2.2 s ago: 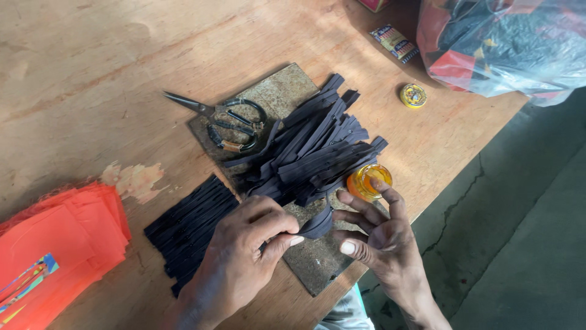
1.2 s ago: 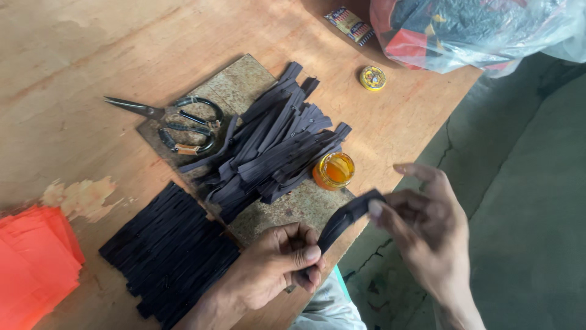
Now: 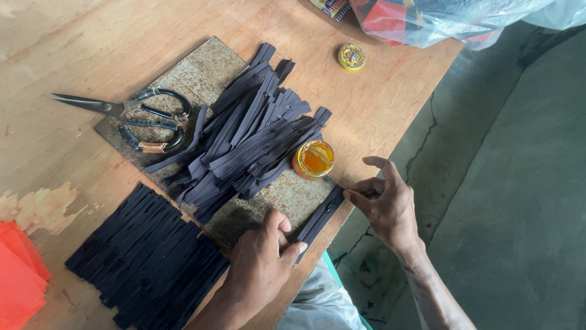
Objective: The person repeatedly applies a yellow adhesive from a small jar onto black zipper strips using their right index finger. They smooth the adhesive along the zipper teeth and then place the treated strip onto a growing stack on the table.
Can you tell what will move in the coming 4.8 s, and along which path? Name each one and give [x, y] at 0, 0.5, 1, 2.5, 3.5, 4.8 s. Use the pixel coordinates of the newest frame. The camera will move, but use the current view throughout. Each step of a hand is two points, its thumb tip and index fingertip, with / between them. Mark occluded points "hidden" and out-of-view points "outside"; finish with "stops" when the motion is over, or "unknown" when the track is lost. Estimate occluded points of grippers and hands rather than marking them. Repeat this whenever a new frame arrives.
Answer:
black zipper strip: [316, 223] [316, 222] [317, 220] [326, 214] [316, 224] [316, 224]
left hand: [303, 244]/[285, 228] [303, 245]/[286, 231] [303, 253]/[305, 222] [310, 213]/[327, 198] [319, 209]/[318, 207] [318, 212]/[313, 208]
right hand: [347, 193]/[367, 162] [344, 195]/[369, 153] [346, 196]/[376, 147] [347, 191]/[325, 154] [339, 264]/[351, 193] [325, 266]/[343, 197]

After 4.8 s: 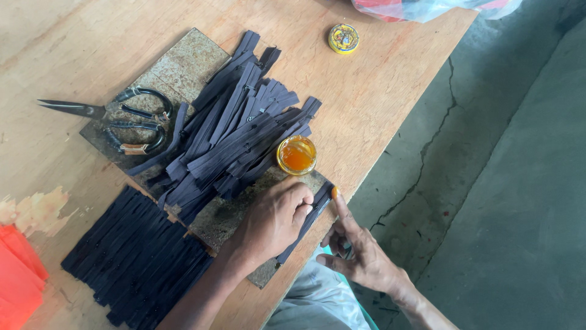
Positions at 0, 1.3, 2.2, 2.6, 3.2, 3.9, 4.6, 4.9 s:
left hand: [310, 208]/[304, 204] [310, 199]/[309, 202] [316, 200]/[315, 202] [315, 201]/[313, 203] [303, 225]/[314, 212] [273, 252]/[273, 249] [295, 241]/[296, 237] [294, 248]/[294, 239]
right hand: [320, 262]/[339, 191] [331, 275]/[303, 244] [333, 281]/[296, 255] [342, 262]/[320, 231] [324, 262]/[364, 186] [333, 218]/[345, 178] [339, 188]/[355, 155] [338, 187]/[356, 153]

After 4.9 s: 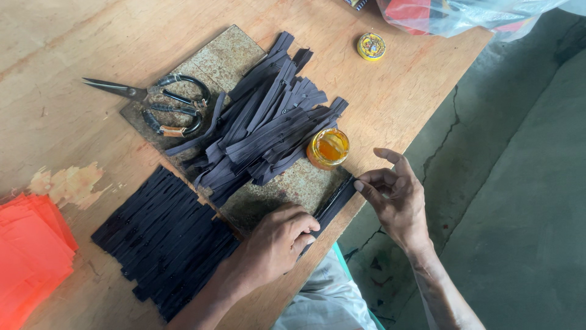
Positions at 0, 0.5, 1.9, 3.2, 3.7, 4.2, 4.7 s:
left hand: [312, 240]/[312, 231] [313, 242]/[314, 227] [314, 239]/[315, 227] [312, 230]/[312, 226] stops
right hand: [358, 184]/[377, 153] [362, 187]/[381, 156] [357, 190]/[338, 150] [386, 233]/[397, 183] [352, 254]/[362, 187] [348, 253]/[359, 188] [334, 265]/[340, 205]

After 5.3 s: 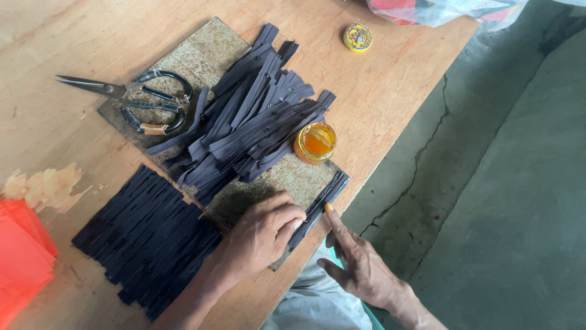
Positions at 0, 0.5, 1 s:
right hand: [322, 266]/[330, 205] [335, 269]/[311, 239] [325, 274]/[305, 244]

